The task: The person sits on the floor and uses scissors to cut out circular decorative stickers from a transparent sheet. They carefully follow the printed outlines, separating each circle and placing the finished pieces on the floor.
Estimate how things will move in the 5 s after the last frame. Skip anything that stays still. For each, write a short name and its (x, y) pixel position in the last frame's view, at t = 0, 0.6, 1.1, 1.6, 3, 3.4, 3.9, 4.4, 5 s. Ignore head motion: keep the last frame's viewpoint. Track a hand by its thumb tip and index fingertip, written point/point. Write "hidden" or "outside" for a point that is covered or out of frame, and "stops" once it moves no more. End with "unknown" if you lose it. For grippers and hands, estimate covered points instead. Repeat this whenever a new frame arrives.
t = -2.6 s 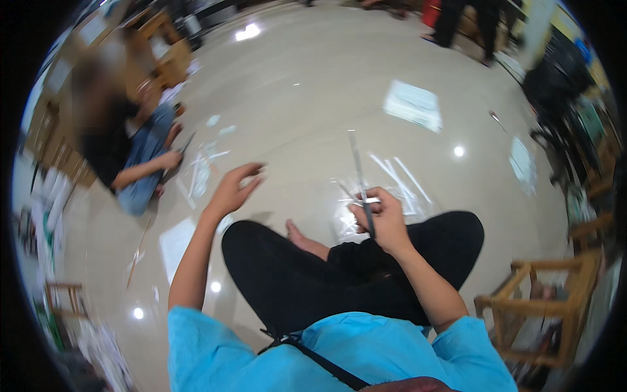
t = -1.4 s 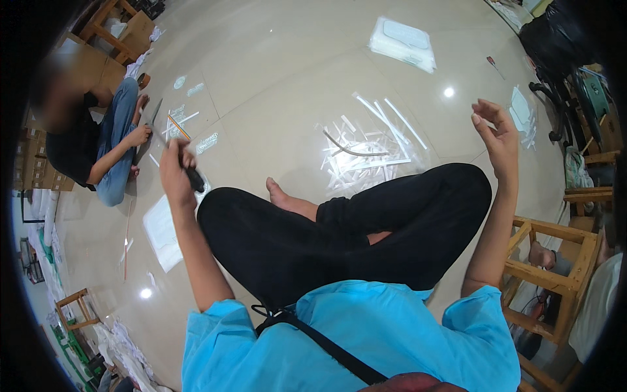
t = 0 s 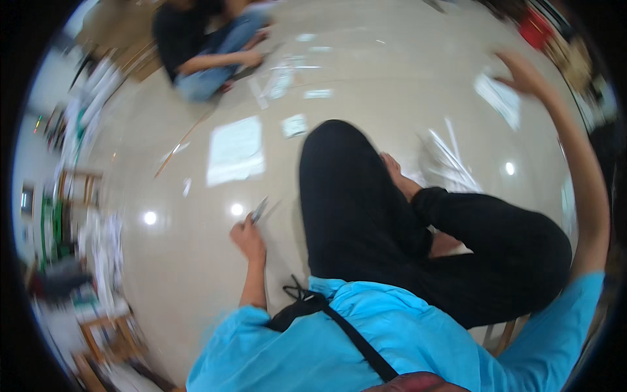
black-handled scissors: (257, 215) (250, 226) (254, 231) (255, 228) (248, 229) (246, 229) (254, 229) stops
bunch of white and clear scrap strips: (446, 165) (446, 165) (446, 165) (435, 161) (446, 175) (440, 165) (446, 159) (440, 153) (440, 157)
left hand: (253, 225)/(250, 216) (251, 234)/(235, 227) (255, 239)/(239, 232) (255, 236)/(239, 230) (248, 233)/(233, 228) (248, 234)/(233, 228) (254, 235)/(238, 229) stops
right hand: (496, 78)/(493, 50) (430, 109)/(427, 100) (423, 117)/(420, 105) (385, 178)/(384, 169) (385, 181)/(380, 173) (382, 182)/(378, 173) (382, 176)/(383, 172) stops

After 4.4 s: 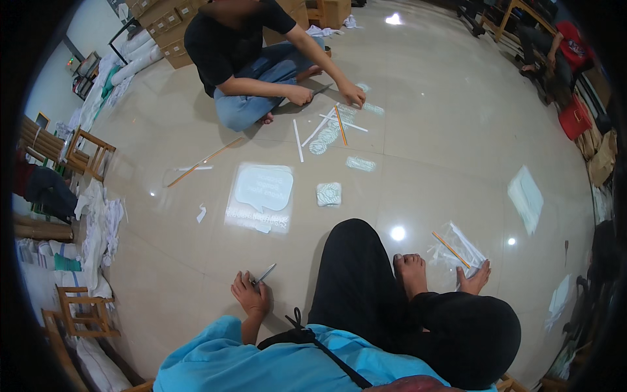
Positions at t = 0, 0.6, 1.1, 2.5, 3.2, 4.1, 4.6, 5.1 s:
bunch of white and clear scrap strips: (458, 251) (456, 254) (455, 250) (460, 258) (466, 261) (457, 247) (457, 247) (450, 245)
right hand: (400, 264)/(400, 259) (400, 265)/(401, 259) (401, 263)/(401, 258) (436, 248)/(447, 234) (450, 255)/(460, 242) (399, 263)/(400, 258) (401, 262)/(401, 257) (400, 267)/(400, 262)

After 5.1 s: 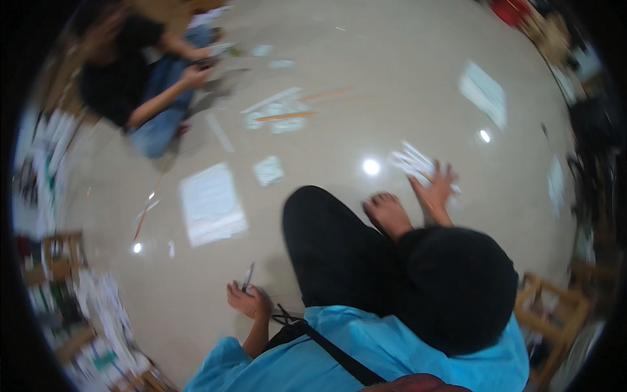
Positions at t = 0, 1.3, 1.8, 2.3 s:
black-handled scissors: (247, 280) (251, 276) (247, 265) (249, 269)
bunch of white and clear scrap strips: (419, 167) (466, 174) (492, 188) (527, 141)
left hand: (250, 286)/(233, 281) (254, 283)/(237, 280) (250, 276)/(235, 270) (296, 306)/(285, 296)
right hand: (374, 212)/(371, 206) (370, 208)/(372, 203) (375, 192)/(376, 198) (536, 149)/(533, 150)

